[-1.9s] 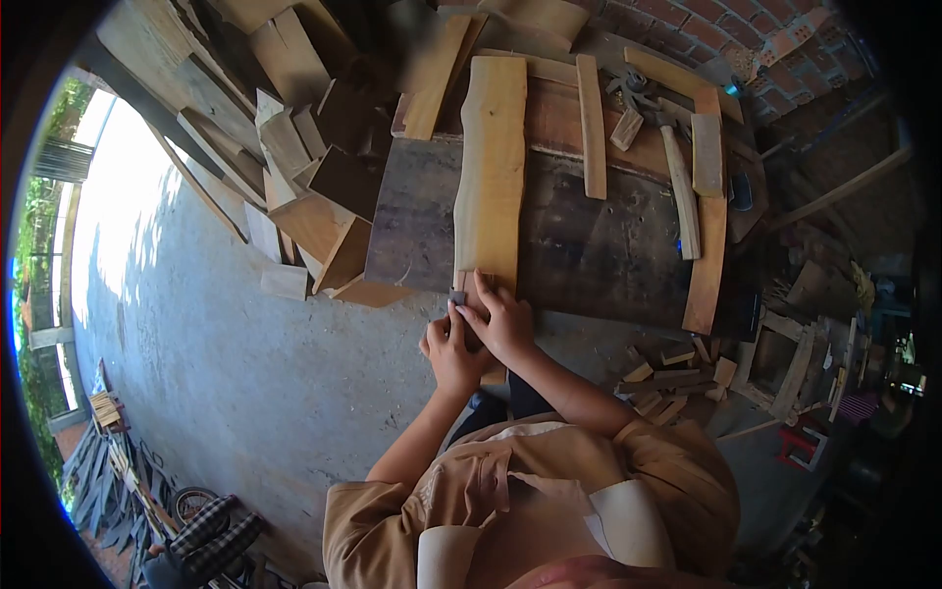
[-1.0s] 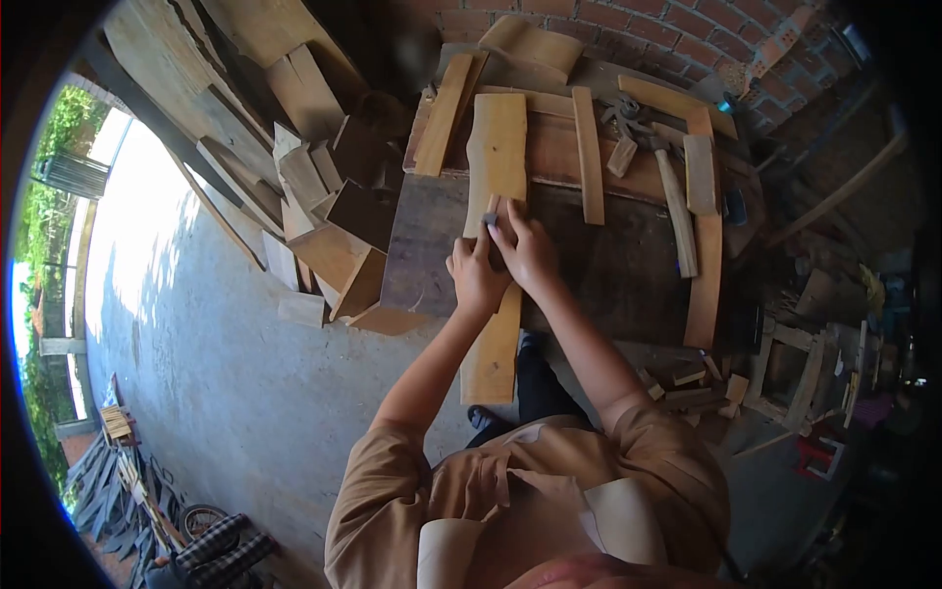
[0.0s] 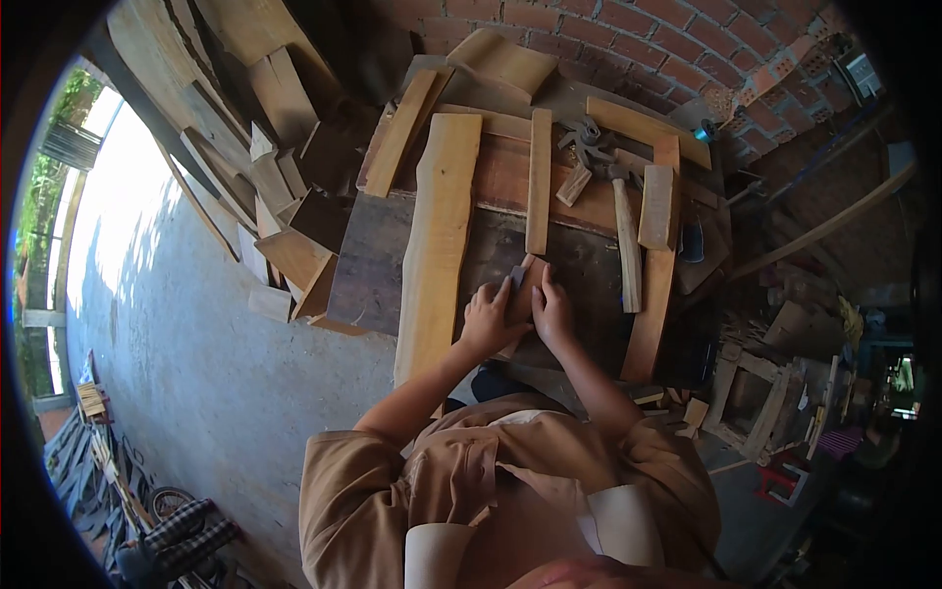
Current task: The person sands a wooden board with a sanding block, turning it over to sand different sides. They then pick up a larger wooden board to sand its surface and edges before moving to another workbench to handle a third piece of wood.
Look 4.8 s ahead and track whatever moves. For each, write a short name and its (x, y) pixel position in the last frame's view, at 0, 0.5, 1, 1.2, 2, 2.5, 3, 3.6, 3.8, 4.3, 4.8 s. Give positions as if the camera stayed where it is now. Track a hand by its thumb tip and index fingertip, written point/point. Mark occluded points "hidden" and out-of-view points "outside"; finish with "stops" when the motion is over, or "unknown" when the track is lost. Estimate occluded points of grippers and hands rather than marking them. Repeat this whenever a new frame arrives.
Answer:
long live-edge wooden board: (439, 247) (440, 250) (431, 249) (438, 252) (437, 265) (458, 170) (485, 191) (456, 194) (462, 193) (507, 196) (493, 200)
left hand: (525, 325)/(502, 275) (459, 329)/(413, 288) (439, 330)/(387, 287) (450, 328)/(389, 284) (356, 345)/(403, 341) (355, 310)/(382, 276) (384, 314)/(416, 270) (363, 331)/(377, 301) (352, 358)/(363, 323) (345, 425)/(349, 397) (359, 404)/(365, 393)
right hand: (535, 290)/(548, 264) (534, 289)/(546, 264) (533, 288)/(545, 264) (505, 285)/(514, 255) (475, 225)/(454, 228) (498, 77)/(473, 85) (553, 71)/(523, 72) (569, 102)/(540, 103) (590, 96)/(561, 100) (617, 186)/(577, 183) (563, 284)/(529, 286)

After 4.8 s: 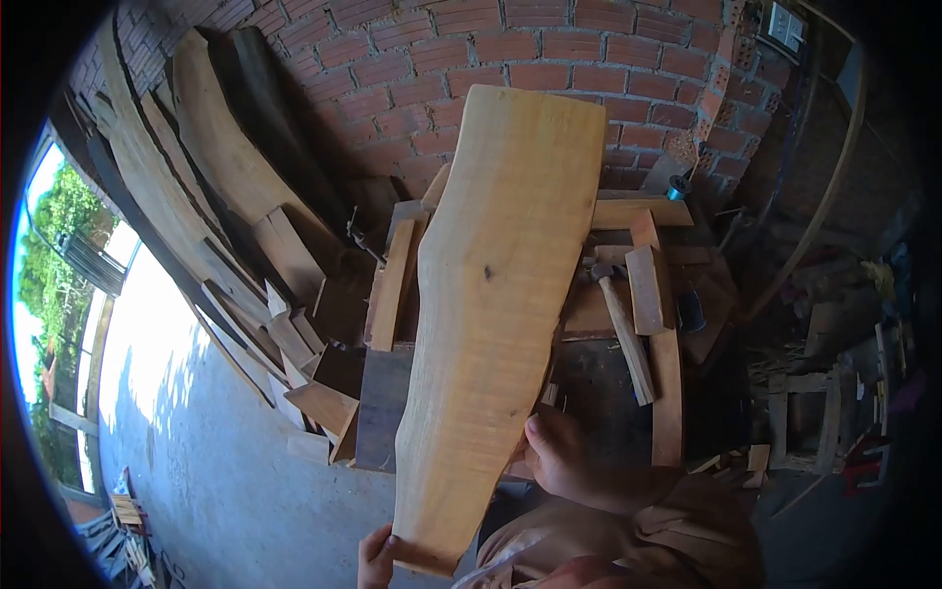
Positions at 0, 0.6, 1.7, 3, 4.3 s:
long live-edge wooden board: (483, 339) (471, 341) (452, 291) (457, 325) (431, 472)
left hand: (389, 537)/(395, 527) (398, 510)/(406, 501) (352, 401)/(387, 374) (415, 419)/(414, 385) (318, 500)/(500, 389)
right hand: (535, 417)/(507, 423) (514, 352)/(493, 360) (451, 161)/(424, 169) (471, 184)/(469, 179) unknown

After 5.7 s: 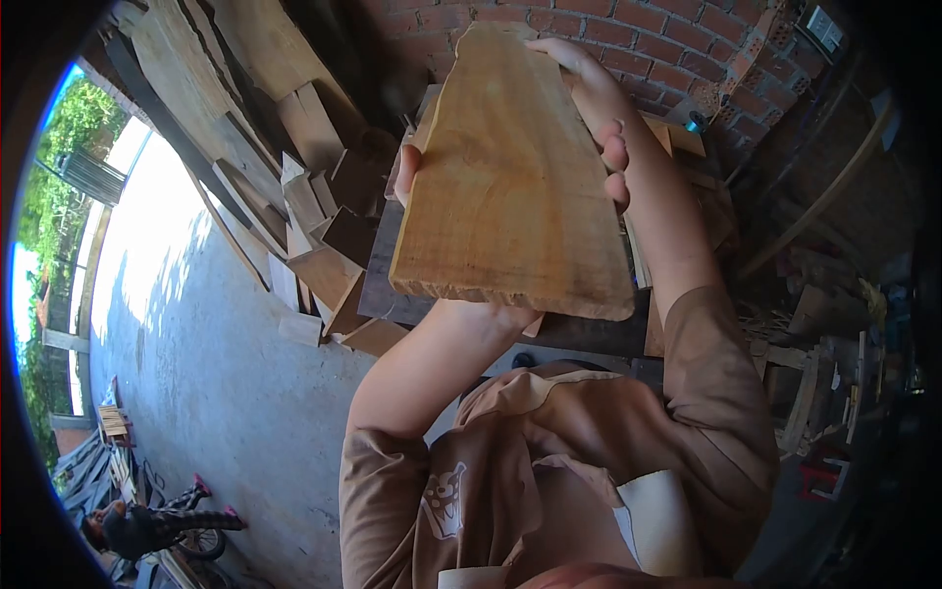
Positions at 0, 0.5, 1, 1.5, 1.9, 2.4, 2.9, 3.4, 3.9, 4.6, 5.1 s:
long live-edge wooden board: (505, 144) (485, 156) (516, 144) (481, 205) (452, 257) (455, 255) (461, 237) (463, 236) (481, 226) stops
left hand: (407, 159)/(558, 112) (395, 221)/(513, 170) (520, 292)/(471, 216) (467, 359)/(417, 300) (442, 415)/(386, 369) (450, 390)/(396, 345) (457, 367)/(412, 321) (458, 367)/(415, 320) (475, 360)/(444, 311) (565, 356)/(571, 309) (707, 372)/(738, 333)

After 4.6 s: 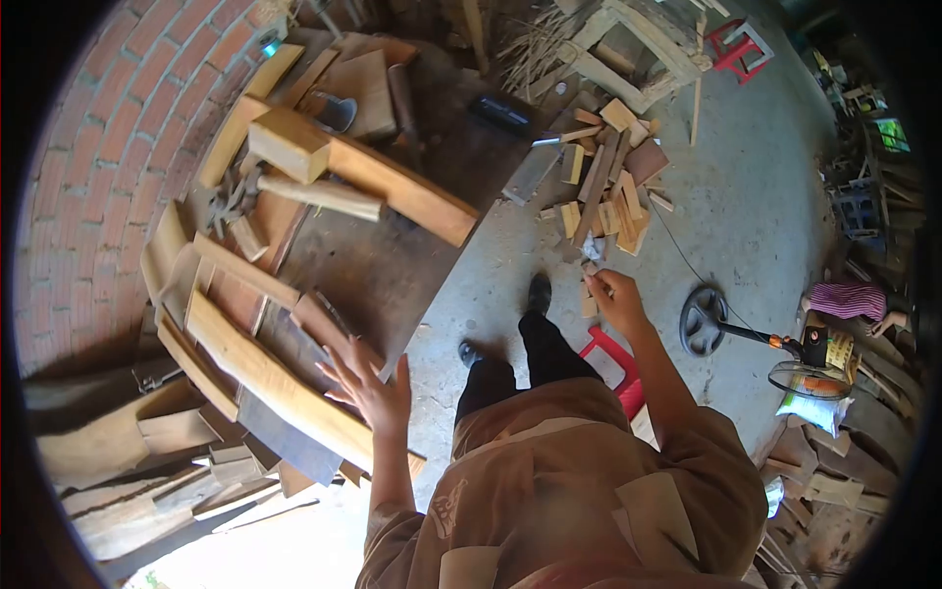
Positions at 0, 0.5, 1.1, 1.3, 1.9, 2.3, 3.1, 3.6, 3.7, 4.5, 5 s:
left hand: (404, 360)/(352, 339) (519, 178)/(488, 114) (521, 146)/(505, 102) (522, 145)/(493, 111) (612, 50)/(596, 32) (725, 49)/(718, 49) (736, 9)/(730, 11) outside outside outside outside
right hand: (587, 280)/(594, 286) (654, 232)/(653, 236) (679, 185)/(675, 181) (677, 154)/(674, 148) (693, 56)/(697, 44) (767, 39)/(770, 44) (777, 20)/(778, 25) outside outside outside outside

